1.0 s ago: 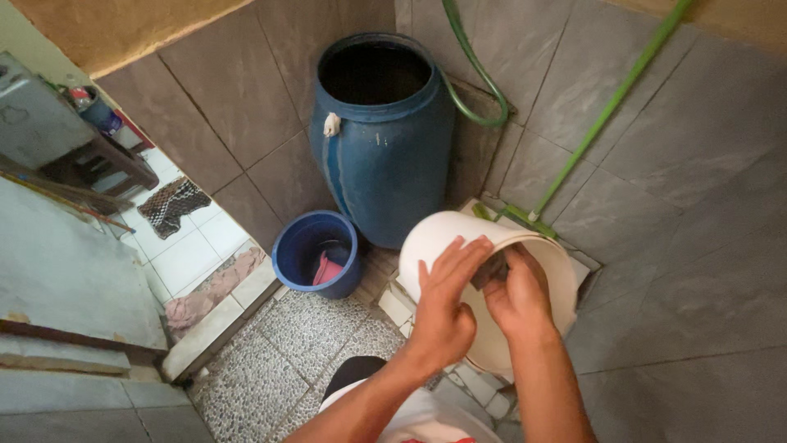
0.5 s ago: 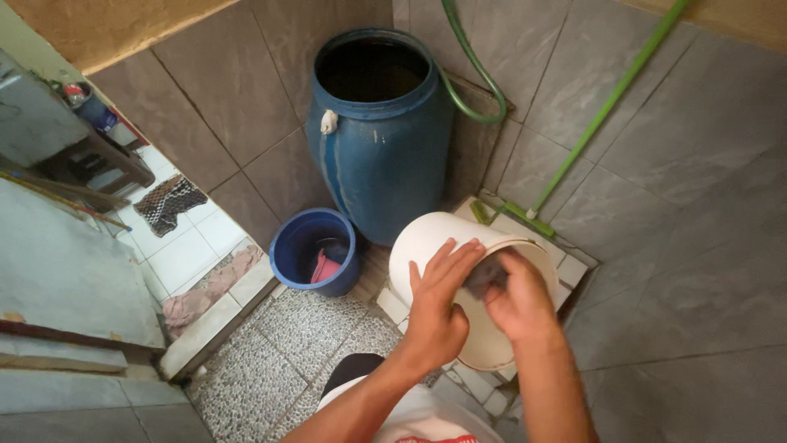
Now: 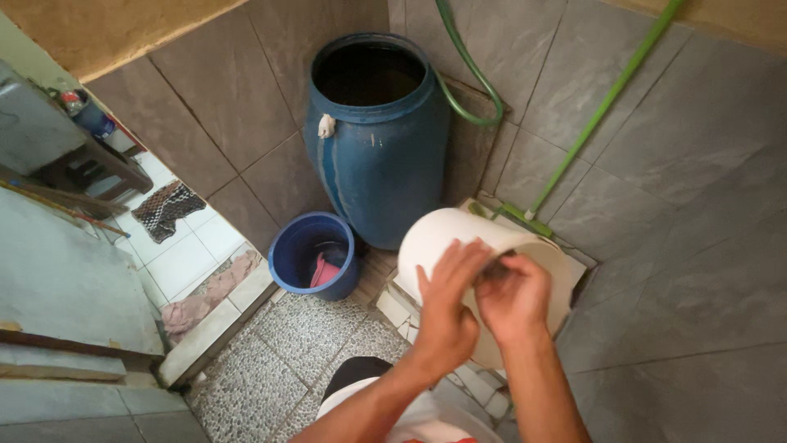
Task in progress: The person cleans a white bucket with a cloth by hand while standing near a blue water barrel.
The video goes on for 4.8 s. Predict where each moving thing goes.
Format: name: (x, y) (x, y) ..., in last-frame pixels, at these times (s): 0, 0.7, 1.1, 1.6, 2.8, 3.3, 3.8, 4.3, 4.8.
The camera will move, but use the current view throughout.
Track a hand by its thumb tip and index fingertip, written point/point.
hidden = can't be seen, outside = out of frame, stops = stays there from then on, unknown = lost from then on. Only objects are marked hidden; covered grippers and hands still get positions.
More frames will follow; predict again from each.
white plastic bucket: (487, 281) (477, 251) (508, 294) (505, 292) (505, 282) (482, 272) (494, 280) (486, 289) (494, 284)
dark grey cloth: (492, 267) (488, 292) hidden hidden hidden (521, 273) (506, 275) (490, 260) (506, 267)
left hand: (456, 313)/(491, 254) (458, 309)/(489, 235) (475, 325)/(516, 264) (466, 325)/(510, 263) (478, 320)/(516, 265) (453, 325)/(484, 268) (462, 320)/(499, 247) (446, 313)/(475, 242) (458, 314)/(493, 247)
right hand: (510, 253)/(493, 241) (501, 255)/(486, 242) (470, 258)/(461, 244) (471, 249)/(464, 236) (489, 250)/(475, 240) (554, 233)/(528, 225) (518, 242)/(504, 232) (499, 242)/(488, 231) (513, 241)/(500, 229)

